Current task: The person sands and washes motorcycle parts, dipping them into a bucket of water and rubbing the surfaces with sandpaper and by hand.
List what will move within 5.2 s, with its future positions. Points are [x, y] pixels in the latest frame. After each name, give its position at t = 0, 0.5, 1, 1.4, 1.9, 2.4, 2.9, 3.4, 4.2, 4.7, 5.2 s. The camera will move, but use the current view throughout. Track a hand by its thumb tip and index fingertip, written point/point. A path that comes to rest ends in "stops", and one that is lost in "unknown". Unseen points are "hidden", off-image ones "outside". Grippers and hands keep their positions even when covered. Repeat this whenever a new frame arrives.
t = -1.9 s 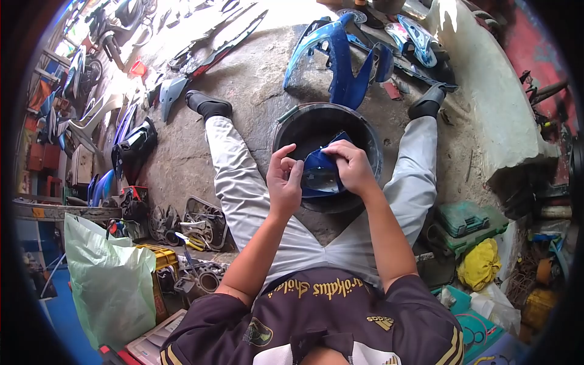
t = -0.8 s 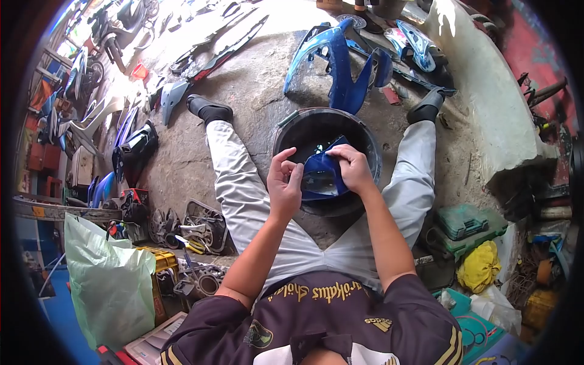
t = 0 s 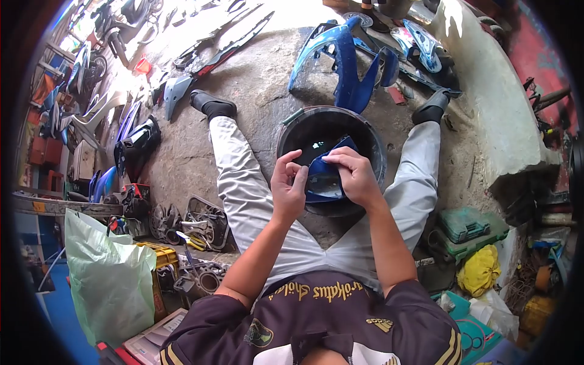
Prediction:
small folded reddish sandpaper piece: hidden hidden hidden hidden hidden hidden hidden [336, 157] [323, 154] [336, 156] [330, 154]
left hand: [306, 168]/[299, 150] [306, 166]/[300, 148] [305, 167]/[299, 150] [307, 167]/[301, 149] [305, 166]/[298, 152] [306, 182]/[294, 149] [314, 173]/[309, 150] [319, 171]/[308, 160] [316, 159]/[310, 137] [311, 155]/[305, 133] [311, 155]/[304, 138]
right hand: [339, 162]/[328, 158] [343, 157]/[332, 152] [344, 156]/[334, 152] [346, 157]/[335, 154] [338, 163]/[325, 160] [351, 157]/[339, 151] [330, 149]/[328, 144] [336, 158]/[334, 156] [328, 162]/[320, 145] [337, 161]/[332, 147] [332, 156]/[327, 141]

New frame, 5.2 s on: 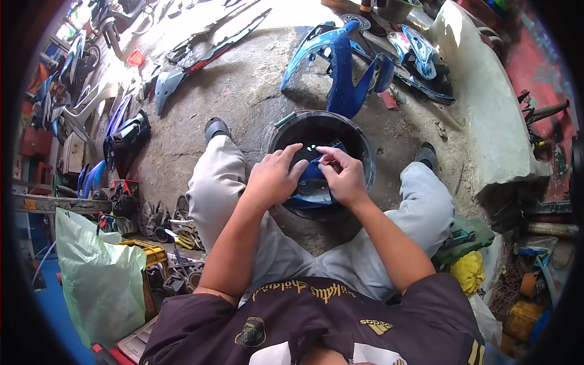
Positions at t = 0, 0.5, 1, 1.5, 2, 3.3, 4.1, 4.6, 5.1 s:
small folded reddish sandpaper piece: [321, 162] [325, 160] [322, 162] [314, 164] [320, 164] [331, 153] [329, 163] [320, 161] [321, 160]
left hand: [303, 163]/[296, 145] [305, 164]/[300, 150] [304, 165]/[298, 150] [303, 165]/[298, 148] [303, 168]/[298, 149] [303, 171]/[296, 151] [303, 173]/[294, 150] stops
right hand: [323, 165]/[319, 149] [326, 162]/[320, 149] [324, 164]/[320, 150] [322, 165]/[315, 152] [326, 163]/[319, 150] [329, 155]/[334, 133] [327, 173]/[326, 171] [323, 164]/[321, 161] [324, 164]/[322, 161]

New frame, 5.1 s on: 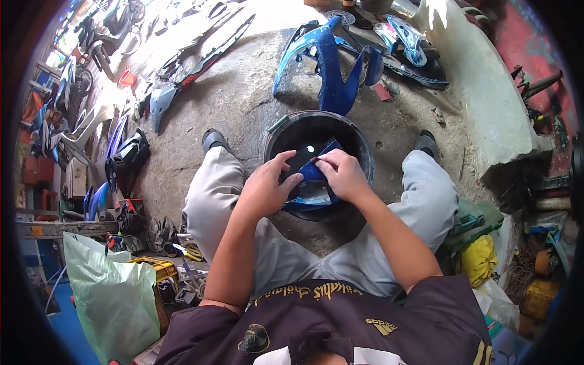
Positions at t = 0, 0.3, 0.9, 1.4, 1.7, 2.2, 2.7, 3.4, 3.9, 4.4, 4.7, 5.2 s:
small folded reddish sandpaper piece: [316, 160] [314, 156] [317, 158] [307, 163] [314, 163] [311, 168] [305, 171] [317, 164] [324, 162] [313, 163] [314, 166] [308, 170]

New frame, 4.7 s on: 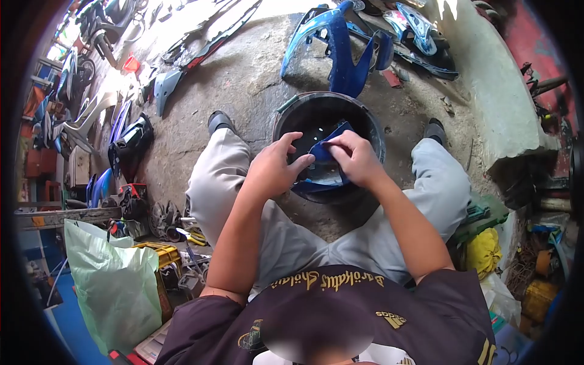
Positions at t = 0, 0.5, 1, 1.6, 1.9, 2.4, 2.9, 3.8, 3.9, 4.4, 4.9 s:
small folded reddish sandpaper piece: [326, 145] [321, 148] [331, 147] [325, 152] [325, 154] [324, 156] [316, 156] [316, 152] [322, 146] [324, 147] [327, 147]
left hand: [312, 160]/[297, 137] [312, 158]/[297, 134] [312, 161]/[298, 135] [312, 162]/[297, 135] [312, 161]/[297, 135] [310, 162]/[297, 136] [307, 169]/[305, 153] [311, 162]/[316, 153] stops
right hand: [333, 148]/[329, 146] [329, 150]/[323, 148] [337, 149]/[334, 146] [335, 151]/[329, 147] [336, 152]/[330, 148] [332, 163]/[328, 152] [322, 165]/[321, 152] [327, 154]/[322, 147] [331, 150]/[326, 143] stops

